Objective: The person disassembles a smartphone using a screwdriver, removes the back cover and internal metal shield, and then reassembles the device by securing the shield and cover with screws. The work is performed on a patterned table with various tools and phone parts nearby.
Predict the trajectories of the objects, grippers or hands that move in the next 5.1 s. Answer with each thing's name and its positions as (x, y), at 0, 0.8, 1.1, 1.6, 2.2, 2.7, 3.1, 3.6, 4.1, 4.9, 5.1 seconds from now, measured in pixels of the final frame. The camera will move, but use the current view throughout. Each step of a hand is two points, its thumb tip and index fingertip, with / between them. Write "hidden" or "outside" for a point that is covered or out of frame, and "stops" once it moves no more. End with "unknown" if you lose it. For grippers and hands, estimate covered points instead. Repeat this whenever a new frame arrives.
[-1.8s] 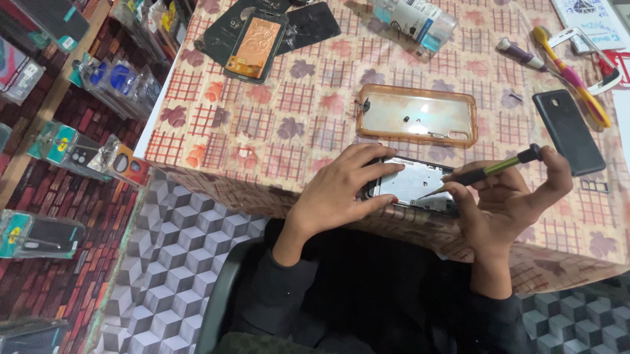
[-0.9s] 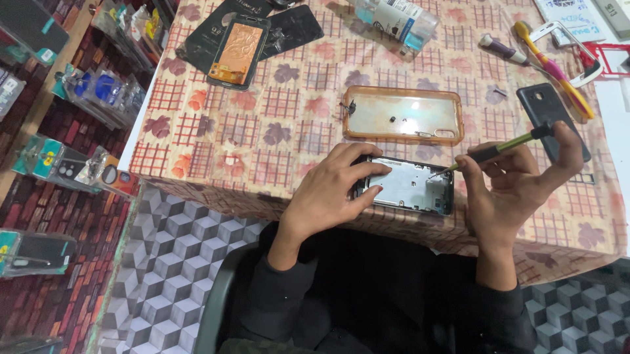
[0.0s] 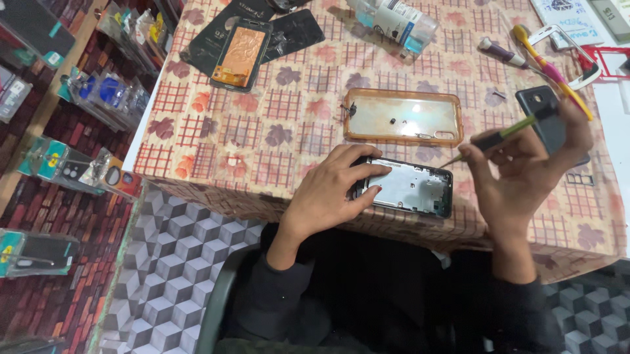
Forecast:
green and black screwdriver: (502, 135) (476, 69) (470, 74) (459, 93) (466, 93) (455, 114) (486, 90) (484, 89) (473, 92) (469, 97) (476, 94)
opened black smartphone body: (405, 186) (400, 190) (400, 190) (400, 190) (398, 197) (394, 192) (398, 193) (398, 198) stops
silver metal shield plate: (405, 186) (405, 186) (405, 186) (405, 186) (405, 186) (405, 186) (402, 189) (401, 193) (399, 197) stops
left hand: (377, 191)/(382, 173) (418, 127)/(422, 112) (415, 126)/(419, 121) (411, 129)/(410, 124) (397, 219)/(417, 189) (420, 190)/(424, 188) (426, 178)/(421, 176) (428, 173)/(421, 171) (425, 177)/(430, 172) (430, 179)/(425, 176) (433, 178)/(427, 173)
right hand: (463, 145)/(553, 115) (451, 88)/(521, 42) (446, 91)/(514, 47) (440, 109)/(495, 56) (448, 108)/(502, 53) (441, 137)/(473, 71) (468, 102)/(517, 48) (467, 101)/(515, 50) (458, 103)/(503, 54) (460, 105)/(502, 53) (464, 98)/(506, 53)

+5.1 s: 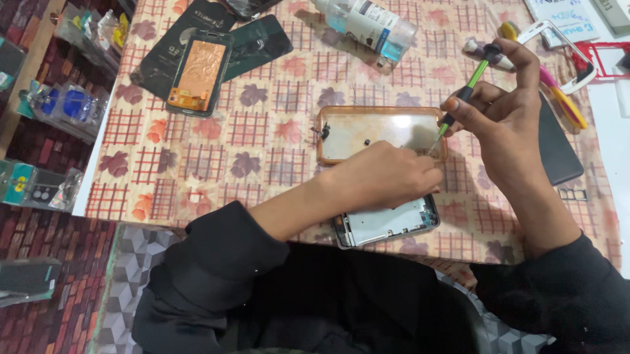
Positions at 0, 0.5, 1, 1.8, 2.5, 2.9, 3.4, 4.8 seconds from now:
green and black screwdriver: (464, 96) (463, 96) (478, 89) (415, 146) (418, 147) (419, 147) (412, 163) (439, 146)
left hand: (420, 187)/(414, 181) (412, 188)/(412, 184) (399, 146)/(384, 141) (375, 198)/(377, 179) (378, 198)/(375, 178) (377, 196)/(375, 178) (378, 193)/(377, 174) (388, 186)/(393, 172)
right hand: (450, 102)/(495, 51) (453, 104)/(497, 54) (467, 98)/(513, 49) (404, 166)/(442, 107) (405, 170)/(445, 117) (406, 170)/(446, 116) (419, 181)/(438, 138) (452, 146)/(490, 112)

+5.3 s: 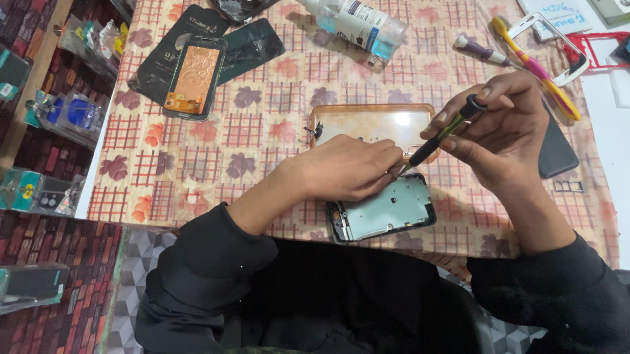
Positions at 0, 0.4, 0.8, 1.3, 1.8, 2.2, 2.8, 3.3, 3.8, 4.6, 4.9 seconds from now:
green and black screwdriver: (434, 142) (463, 108) (474, 100) (466, 119) (462, 137) (455, 139) (451, 141) (454, 139) (458, 138) (450, 141) (448, 143)
silver metal shield plate: (385, 207) (393, 181) (391, 131) (395, 133) (404, 92) (397, 97) (394, 101) (397, 98) (407, 90) (401, 94) (399, 94)
left hand: (393, 177)/(389, 166) (388, 151)/(384, 146) (375, 110)/(372, 103) (388, 122)/(392, 127) (374, 72)/(395, 95) (394, 125)/(393, 96) (389, 137)/(386, 88) (388, 132)/(387, 68) (394, 124)/(385, 60) (399, 128)/(382, 63) (397, 128)/(376, 70)
right hand: (448, 141)/(485, 104) (481, 95)/(517, 49) (495, 87)/(524, 65) (421, 118)/(427, 111) (434, 107)/(433, 92) (424, 115)/(424, 97) (420, 120)/(419, 101) (425, 115)/(424, 94) (438, 105)/(433, 86) (427, 110)/(421, 92) (425, 112)/(419, 92)

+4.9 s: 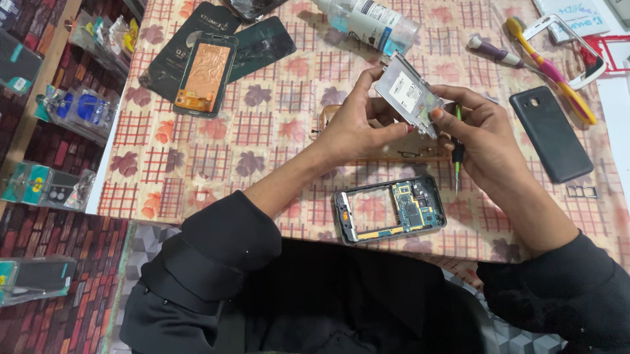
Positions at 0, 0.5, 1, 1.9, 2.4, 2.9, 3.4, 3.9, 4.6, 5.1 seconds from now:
green and black screwdriver: (458, 145) (458, 143) (455, 144) (461, 143) (458, 143) (458, 142) (458, 142) (457, 144) (467, 137) (482, 102)
silver metal shield plate: (408, 94) (414, 87) (405, 95) (415, 88) (414, 88) (415, 88) (410, 89) (411, 90) (411, 92) (401, 112)
left hand: (406, 129)/(386, 70) (405, 123)/(396, 72) (405, 127)/(413, 129) (403, 127)/(413, 116) (405, 128)/(394, 81) (404, 125)/(399, 88) (408, 130)/(417, 107) (403, 132)/(396, 76) (397, 127)/(386, 45) (389, 140)/(393, 82)
right hand: (434, 113)/(429, 93) (438, 112)/(434, 89) (431, 116)/(427, 92) (441, 112)/(438, 88) (440, 110)/(437, 87) (439, 110)/(438, 85) (437, 113)/(434, 88) (435, 114)/(433, 90) (438, 112)/(439, 87) (479, 95)/(516, 40)

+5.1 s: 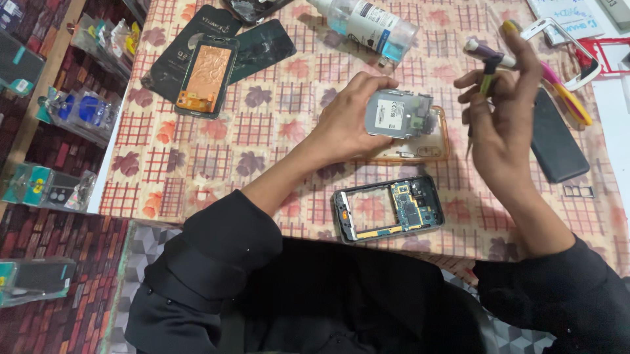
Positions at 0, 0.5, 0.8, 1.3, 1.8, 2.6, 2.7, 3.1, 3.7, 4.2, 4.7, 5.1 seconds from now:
green and black screwdriver: (479, 103) (460, 113) (460, 113) (458, 118) (455, 119) (450, 114) (451, 114) (451, 114) (454, 112) (449, 121) (458, 112) (481, 116)
left hand: (388, 142)/(391, 84) (390, 145)/(389, 88) (389, 147)/(391, 87) (389, 147)/(400, 89) (391, 147)/(393, 88) (390, 146)/(387, 90) (390, 146)/(387, 90) (388, 146)/(387, 90) (390, 146)/(389, 90) (391, 147)/(389, 91) (395, 141)/(390, 89) (401, 119)/(397, 105)
right hand: (477, 97)/(513, 42) (466, 101)/(513, 89) (461, 102)/(511, 94) (459, 106)/(510, 97) (455, 112)/(502, 105) (455, 111)/(500, 92) (453, 109)/(502, 92) (453, 109)/(503, 91) (455, 109)/(504, 91) (443, 122)/(501, 104) (461, 109)/(520, 92) (464, 112)/(457, 106)

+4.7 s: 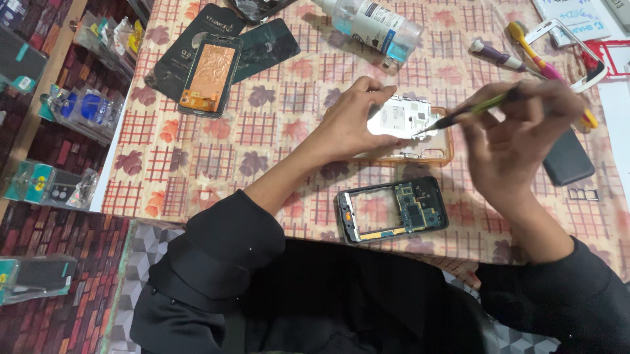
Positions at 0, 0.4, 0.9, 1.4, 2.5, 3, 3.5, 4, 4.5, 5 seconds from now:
green and black screwdriver: (463, 113) (485, 118) (467, 124) (462, 126) (450, 139) (452, 138) (475, 123) (491, 111) (489, 114) (482, 112)
silver metal shield plate: (402, 117) (405, 109) (408, 100) (410, 93) (417, 93) (416, 95) (414, 111) (425, 102) (425, 107) (413, 83)
left hand: (398, 141)/(394, 89) (405, 120)/(400, 105) (405, 106)/(381, 66) (418, 122)/(418, 113) (416, 136)/(407, 121) (415, 140)/(420, 127) (397, 135)/(390, 126) (377, 104)/(382, 94) (393, 80)/(402, 76) (383, 75)/(383, 66)
right hand: (465, 110)/(526, 93) (468, 113)/(461, 107) (432, 123)/(441, 119) (426, 127)/(438, 127) (420, 138)/(436, 143) (424, 141)/(439, 144) (442, 123)/(450, 124) (466, 99)/(469, 100) (467, 96)/(470, 97) (443, 114)/(459, 76)

